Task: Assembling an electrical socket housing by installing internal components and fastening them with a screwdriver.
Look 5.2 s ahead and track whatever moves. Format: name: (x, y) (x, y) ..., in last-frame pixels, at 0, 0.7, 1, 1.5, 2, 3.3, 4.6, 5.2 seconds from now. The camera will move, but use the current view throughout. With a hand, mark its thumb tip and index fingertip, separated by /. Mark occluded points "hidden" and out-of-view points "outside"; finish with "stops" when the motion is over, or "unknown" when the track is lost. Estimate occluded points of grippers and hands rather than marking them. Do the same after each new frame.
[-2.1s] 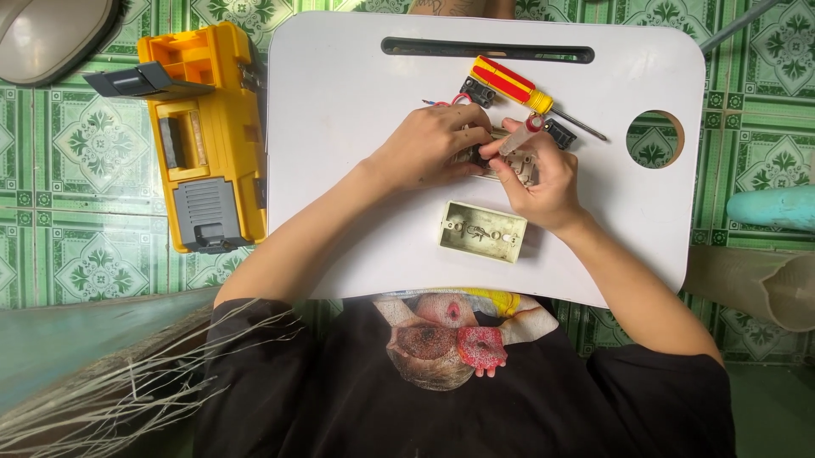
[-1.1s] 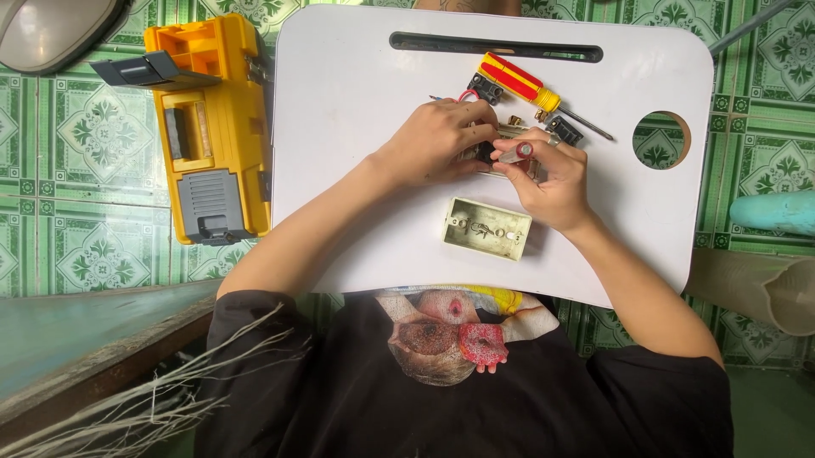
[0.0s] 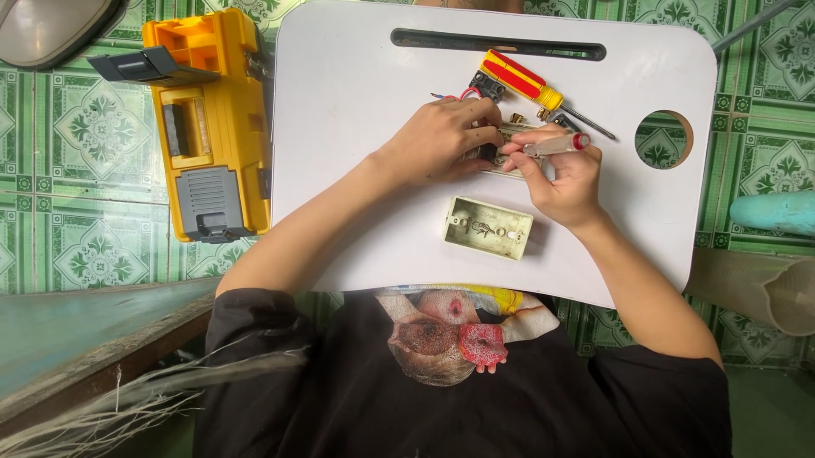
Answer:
clear tester screwdriver with red cap: (550, 146) (527, 157) (520, 165) (553, 132) (534, 127) (542, 149) (522, 161) (515, 162)
cream socket faceplate: (507, 155) (510, 145) (520, 143) (514, 161) (515, 161) (519, 150) (511, 149) (507, 150)
right hand: (511, 150)/(512, 143) (496, 156)/(504, 151) (499, 162)/(499, 153) (519, 149)/(511, 132) (514, 155)/(510, 141) (507, 153)/(510, 152) (494, 158)/(495, 141) (492, 164)/(494, 152)

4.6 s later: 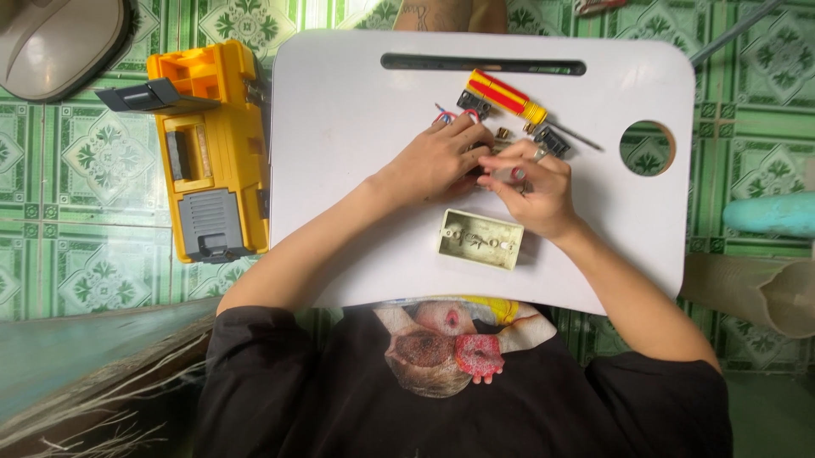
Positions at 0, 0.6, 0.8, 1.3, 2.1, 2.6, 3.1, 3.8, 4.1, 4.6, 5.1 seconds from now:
clear tester screwdriver with red cap: (508, 176) (502, 178) (500, 176) (531, 147) (526, 131) (525, 133) (526, 135) (537, 129) (558, 123) (562, 117) (580, 105)
black socket module: hidden hidden hidden hidden hidden (474, 153) (430, 116) (422, 120) (427, 124) (437, 131) (447, 139)
left hand: (474, 176)/(480, 158) (476, 180)/(480, 160) (477, 181)/(482, 162) (480, 179)/(480, 168) (480, 177)/(479, 164) (487, 163)/(484, 159) (434, 116)/(432, 105) (417, 126)/(424, 96) (422, 129)/(427, 95) (423, 144)/(437, 117) (445, 138)/(453, 140)
right hand: (482, 174)/(482, 158) (481, 179)/(482, 168) (483, 181)/(485, 160) (512, 162)/(513, 144) (509, 160)/(510, 142) (509, 158)/(508, 139) (511, 164)/(511, 143) (521, 160)/(518, 142) (566, 143)/(563, 133) (574, 140)/(569, 129) (587, 134)/(583, 123)

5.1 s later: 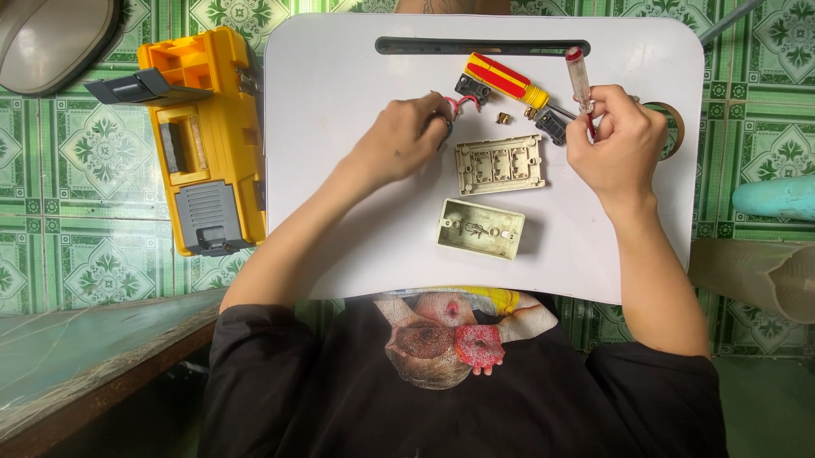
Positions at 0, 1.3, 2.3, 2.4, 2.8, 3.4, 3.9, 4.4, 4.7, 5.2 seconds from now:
clear tester screwdriver with red cap: (581, 84) (586, 94) (591, 98) stops
cream socket faceplate: (500, 164) (500, 164) (500, 164) (493, 167) (492, 167) (492, 148) (500, 136) stops
black socket module: (442, 123) (438, 126) (513, 131) (514, 125) (517, 127) (515, 134) (525, 130) (523, 136) (512, 141) (499, 145)
left hand: (439, 123)/(448, 124) (442, 145)/(454, 122) (471, 172)/(465, 136) (474, 191)/(468, 139) (471, 191)/(470, 133) (482, 177)/(487, 112) (476, 170)/(489, 103) (478, 168)/(490, 102) (482, 169)/(494, 110) (481, 172)/(502, 123)
right hand: (589, 114)/(585, 103) (622, 102)/(612, 90) (522, 138)/(515, 115) (540, 124)/(521, 109) (545, 121)/(520, 108) (527, 140)/(516, 123) (541, 133)/(532, 125) (530, 141)/(526, 130) (516, 146)/(518, 135) (502, 156)/(511, 141)

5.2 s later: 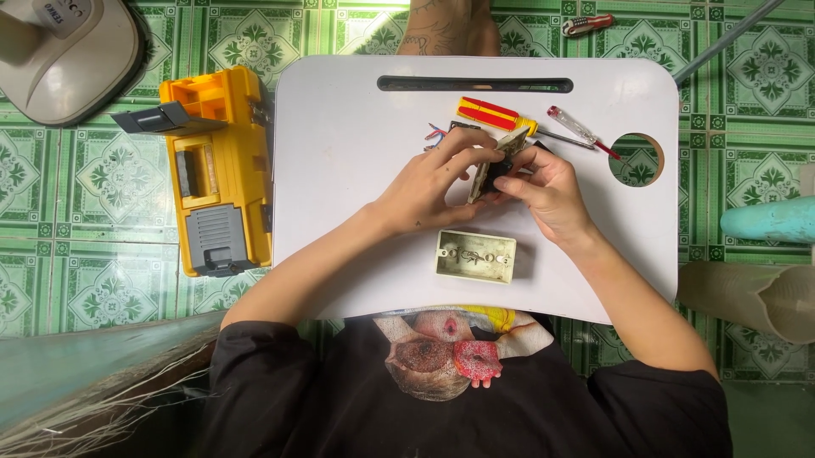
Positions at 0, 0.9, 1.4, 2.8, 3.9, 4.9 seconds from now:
cream socket faceplate: (494, 165) (477, 189) (481, 190) (493, 191) stops
black socket module: (497, 174) (491, 189) (485, 187) stops
left hand: (480, 199)/(498, 154) (481, 227)/(498, 166) (471, 216)/(491, 169) (469, 216)/(481, 168) (460, 213)/(476, 164) (415, 159)/(417, 150)
right hand: (499, 184)/(508, 171) (493, 193)/(500, 166) (498, 190)/(497, 170) (504, 185)/(492, 172) (492, 199)/(496, 187) (580, 148)/(563, 135)

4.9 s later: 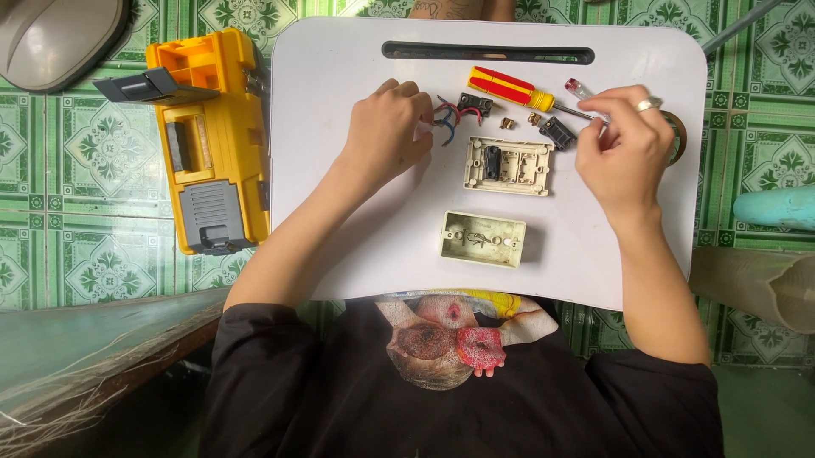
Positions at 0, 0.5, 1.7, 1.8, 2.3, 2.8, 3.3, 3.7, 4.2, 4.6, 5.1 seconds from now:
yellow and red screwdriver: (521, 93) (521, 93) (521, 93) (521, 93) (519, 93) (609, 118) (677, 111) (674, 110) (643, 101) (610, 115) (593, 127)
left hand: (420, 131)/(421, 121) (422, 127)/(418, 133) (437, 131)/(422, 126) (435, 127)/(422, 122) (426, 134)/(426, 118) (429, 133)/(431, 118) (422, 133)/(429, 130) (415, 136)/(423, 138) (424, 143)/(425, 147) (427, 126)/(434, 109) (454, 127)/(457, 128)
right hand: (600, 122)/(582, 108) (615, 124)/(600, 104) (588, 126)/(584, 116) (588, 125)/(586, 119) (587, 125)/(583, 118) (558, 126)/(561, 131) (592, 127)/(604, 109) (585, 125)/(607, 101) (563, 128)/(579, 103) (539, 144)/(550, 126) (523, 156)/(537, 140)

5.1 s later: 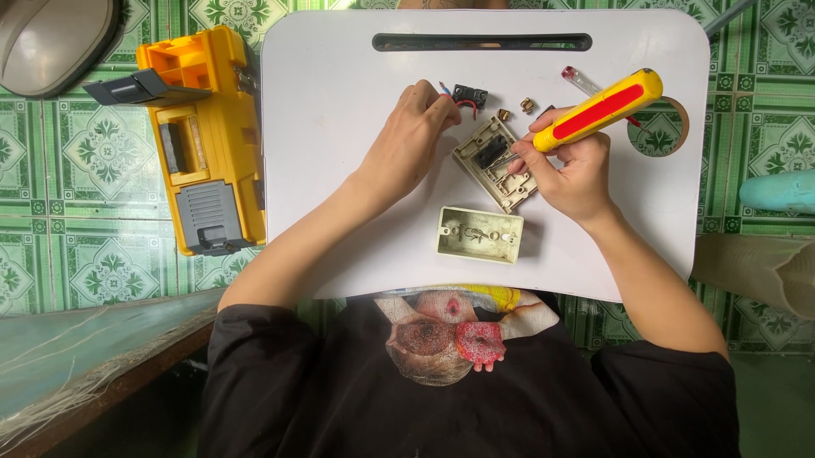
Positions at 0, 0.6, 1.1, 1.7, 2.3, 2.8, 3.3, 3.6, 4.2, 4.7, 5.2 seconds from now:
yellow and red screwdriver: (590, 116) (597, 116) (642, 126) (642, 137) (641, 141) (647, 122) (643, 111) (601, 135) (579, 140) (566, 161) (584, 146)
left hand: (449, 119)/(452, 121) (457, 123)/(473, 113) (481, 145)/(479, 125) (484, 148)/(485, 127) (485, 149)/(486, 131) (496, 155)/(492, 125) (475, 175)/(496, 139) (476, 178)/(493, 148) stops
right hand: (520, 147)/(534, 131) (531, 134)/(544, 126) (549, 134)/(571, 131) (553, 135)/(577, 131) (546, 138)/(573, 135) (566, 124)/(584, 118) (557, 128)/(573, 125) (526, 145)/(539, 137) (505, 161)/(515, 141) (495, 177)/(505, 171) (501, 172)/(498, 166)

